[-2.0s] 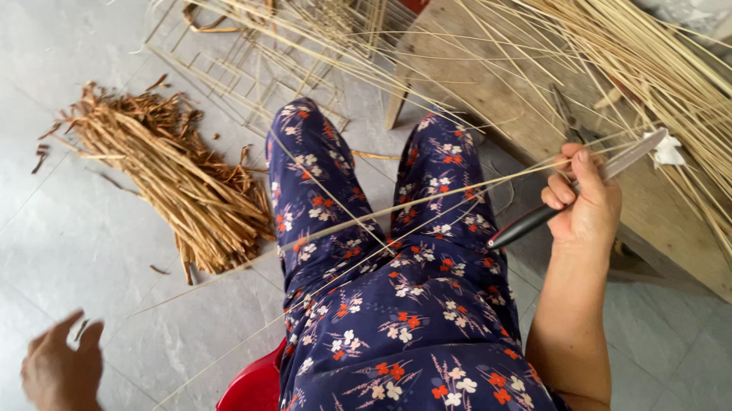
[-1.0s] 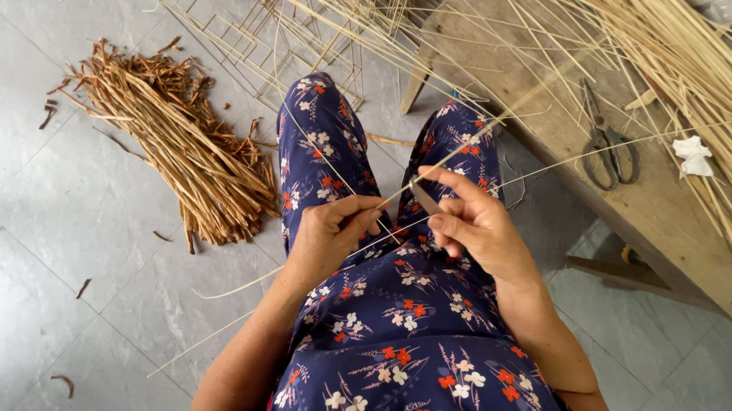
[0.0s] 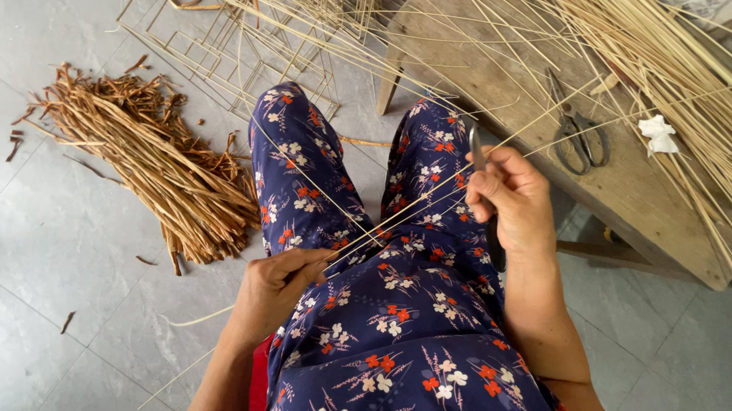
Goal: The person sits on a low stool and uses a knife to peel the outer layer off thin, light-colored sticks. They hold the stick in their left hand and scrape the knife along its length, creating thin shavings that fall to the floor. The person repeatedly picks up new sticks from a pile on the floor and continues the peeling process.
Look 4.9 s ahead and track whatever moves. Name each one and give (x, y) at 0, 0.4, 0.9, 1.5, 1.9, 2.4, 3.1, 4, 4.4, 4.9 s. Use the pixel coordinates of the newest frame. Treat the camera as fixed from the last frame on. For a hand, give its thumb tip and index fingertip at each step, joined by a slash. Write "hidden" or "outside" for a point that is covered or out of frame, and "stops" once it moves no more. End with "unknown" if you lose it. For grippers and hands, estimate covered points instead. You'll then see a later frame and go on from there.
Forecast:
black-handled knife: (486, 194) (533, 188) (489, 218) (453, 217) (430, 215) (471, 198) (474, 204) (552, 194) (586, 187) (471, 218)
thin pale stick: (387, 221) (391, 227) (363, 206) (379, 202) (392, 202) (389, 210) (409, 197) (400, 210) (382, 218) (347, 189)
left hand: (320, 263)/(330, 252) (297, 280)/(307, 268) (320, 244)/(329, 232) (328, 238)/(336, 230) (348, 235)/(356, 225) (326, 253)/(334, 244) (331, 247)/(338, 240) (254, 276)/(263, 261) (227, 280)/(235, 267) (304, 226)/(312, 217)
right hand: (476, 171)/(472, 157) (538, 155)/(537, 142) (481, 194)/(475, 152) (441, 198)/(431, 168) (417, 207)/(408, 183) (466, 177)/(456, 159) (464, 181)/(453, 160) (563, 153)/(557, 138) (608, 145)/(605, 128) (457, 189)/(439, 169)

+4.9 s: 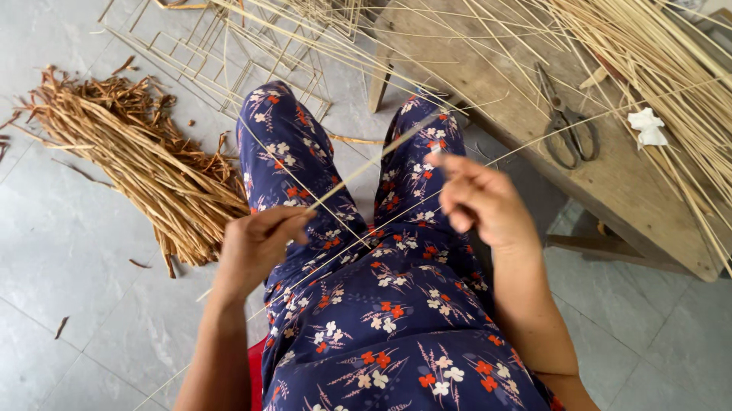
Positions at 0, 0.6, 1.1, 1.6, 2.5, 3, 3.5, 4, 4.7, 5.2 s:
black-handled knife: (467, 211) (437, 205) (415, 209) (459, 187) (453, 191) (410, 213) (426, 203) (451, 190) (418, 204) (394, 217)
thin pale stick: (343, 184) (361, 189) (377, 183) (383, 184) (372, 191) (378, 187) (378, 186) (377, 185) (384, 177) (391, 171)
left hand: (300, 220)/(309, 211) (336, 207)/(342, 198) (357, 201)/(363, 193) (345, 210)/(351, 200) (346, 210)/(350, 200) (359, 202)/(361, 192) (358, 203)/(360, 193) (346, 209)/(349, 198) (366, 193)/(368, 180) (349, 200)/(351, 192)
right hand: (453, 183)/(435, 162) (425, 189)/(413, 161) (399, 196)/(390, 172) (450, 163)/(442, 141) (444, 166)/(433, 146) (392, 201)/(384, 178) (408, 186)/(400, 166) (438, 159)/(430, 144) (407, 191)/(397, 167) (379, 211)/(369, 185)

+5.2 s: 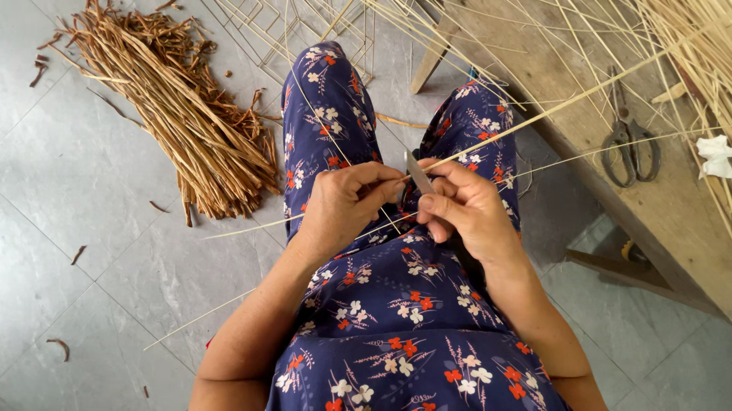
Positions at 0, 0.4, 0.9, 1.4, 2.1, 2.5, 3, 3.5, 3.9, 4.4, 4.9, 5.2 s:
black-handled knife: (438, 209) (462, 200) (448, 206) (431, 209) (487, 190) (486, 185) (446, 198) (502, 181) (529, 182) (488, 189) (531, 182) (503, 186)
thin pale stick: (446, 161) (434, 166) (448, 159) (451, 154) (438, 160) (400, 172) (423, 163) (420, 162) (415, 164) (440, 158) (432, 160) (428, 168)
left hand: (398, 183)/(401, 175) (393, 189)/(397, 180) (399, 184)/(402, 176) (384, 188)/(387, 182) (327, 218)/(333, 209) (261, 220)/(261, 203) (377, 202)/(375, 190) (324, 209)/(321, 203) (297, 211)/(296, 204) (385, 192)/(387, 168) (326, 199)/(330, 189) (370, 201)/(371, 176)
right hand: (424, 199)/(417, 171) (448, 186)/(443, 154) (436, 193)/(428, 165) (418, 200)/(411, 170) (481, 164)/(473, 136) (480, 165)/(473, 139) (431, 185)/(425, 159) (500, 149)/(493, 126) (531, 145)/(525, 122) (480, 162)/(472, 136) (534, 144)/(529, 122) (501, 158)/(495, 133)

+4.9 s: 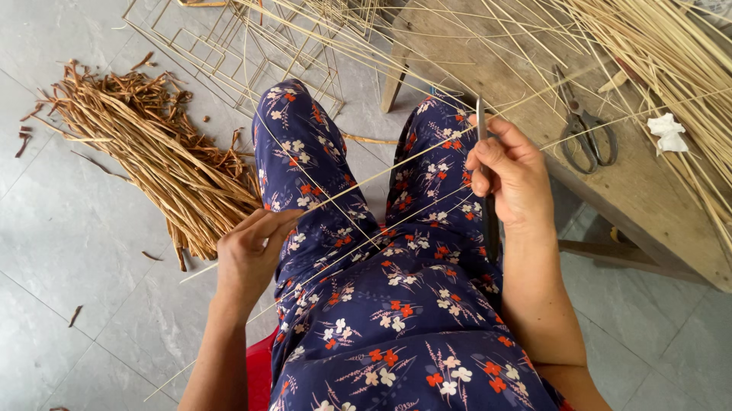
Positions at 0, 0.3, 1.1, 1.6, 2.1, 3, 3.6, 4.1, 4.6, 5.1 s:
black-handled knife: (486, 177) (460, 184) (509, 179) (554, 172) (437, 208) (439, 198) (485, 181) (540, 174) (437, 198) (473, 183)
thin pale stick: (389, 170) (386, 178) (371, 179) (333, 178) (378, 187) (374, 199) (347, 211) (323, 209) (358, 202) (346, 213)
left hand: (293, 223)/(296, 212) (335, 218)/(333, 194) (288, 219)/(288, 205) (279, 221)/(283, 211) (340, 216)/(347, 211) (352, 214)/(358, 207) (322, 227)/(329, 220) (302, 223)/(310, 219) (334, 217)/(341, 211) (326, 225)/(333, 218)
right hand: (482, 141)/(475, 121) (452, 159)/(444, 136) (511, 138)/(506, 117) (571, 133)/(587, 101) (424, 193)/(412, 160) (428, 183)/(420, 156) (475, 153)/(466, 137) (548, 134)/(559, 96) (421, 184)/(411, 155) (465, 159)/(455, 141)

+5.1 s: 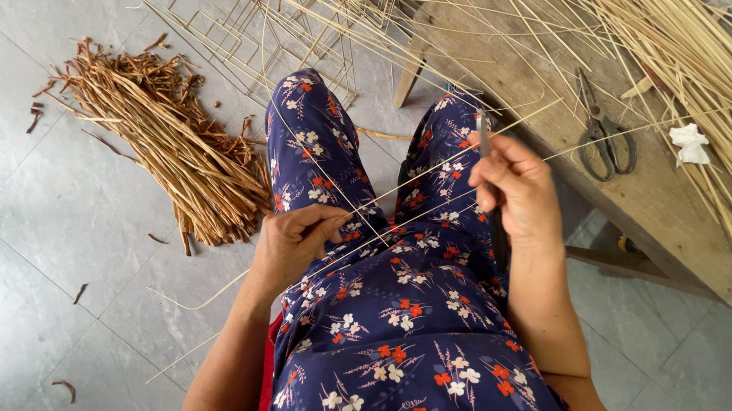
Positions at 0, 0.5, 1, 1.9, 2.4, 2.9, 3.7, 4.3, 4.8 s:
black-handled knife: (491, 185) (495, 196) (469, 191) (465, 198) (425, 207) (495, 181) (420, 211) (469, 186) (458, 208)
thin pale stick: (360, 209) (352, 202) (366, 206) (373, 193) (381, 190) (371, 194) (393, 180) (397, 181) (398, 174)
left hand: (340, 219)/(347, 213) (334, 212)/(341, 206) (350, 214)/(357, 208) (376, 195)/(383, 186) (366, 199)/(372, 195) (353, 203)/(360, 204) (378, 192)/(385, 188) (357, 206)/(368, 195) (357, 199)/(366, 193)
right hand: (484, 161)/(475, 142) (490, 172)/(485, 135) (460, 167)/(451, 148) (452, 177)/(441, 150) (411, 198)/(401, 174) (492, 145)/(487, 115) (404, 203)/(393, 179) (459, 160)/(448, 141) (443, 175)/(425, 154)

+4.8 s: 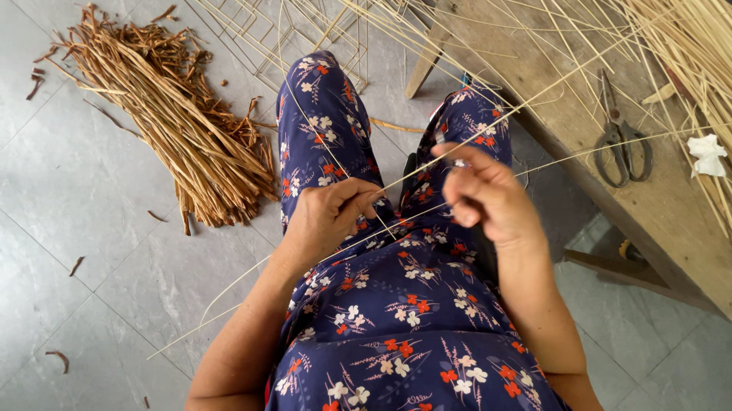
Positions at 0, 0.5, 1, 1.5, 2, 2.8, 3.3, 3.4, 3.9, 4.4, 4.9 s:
black-handled knife: (472, 211) (461, 214) (466, 201) (437, 210) (457, 209) (511, 192) (643, 209) (634, 203) (535, 214) (505, 187) (458, 103)
thin pale stick: (414, 172) (418, 171) (416, 173) (415, 170) (411, 175) (430, 171) (444, 155) (444, 149) (465, 140) (368, 60) (340, 20)
left hand: (370, 195)/(379, 189) (380, 193)/(392, 188) (389, 192)/(395, 185) (384, 192)/(390, 185) (390, 191)/(395, 184) (350, 204)/(358, 198) (224, 183)/(226, 176) (184, 159)/(181, 151) (399, 146)/(410, 125) (379, 69)/(400, 61) (308, 77)/(257, 65)
right hand: (459, 176)/(442, 153) (447, 182)/(427, 159) (461, 173)/(442, 149) (429, 190)/(410, 167) (446, 179)/(427, 154) (516, 158)/(501, 130) (710, 172)/(682, 165) (692, 171)/(663, 170) (565, 166)/(533, 162) (486, 180)/(489, 155) (435, 104)/(444, 97)

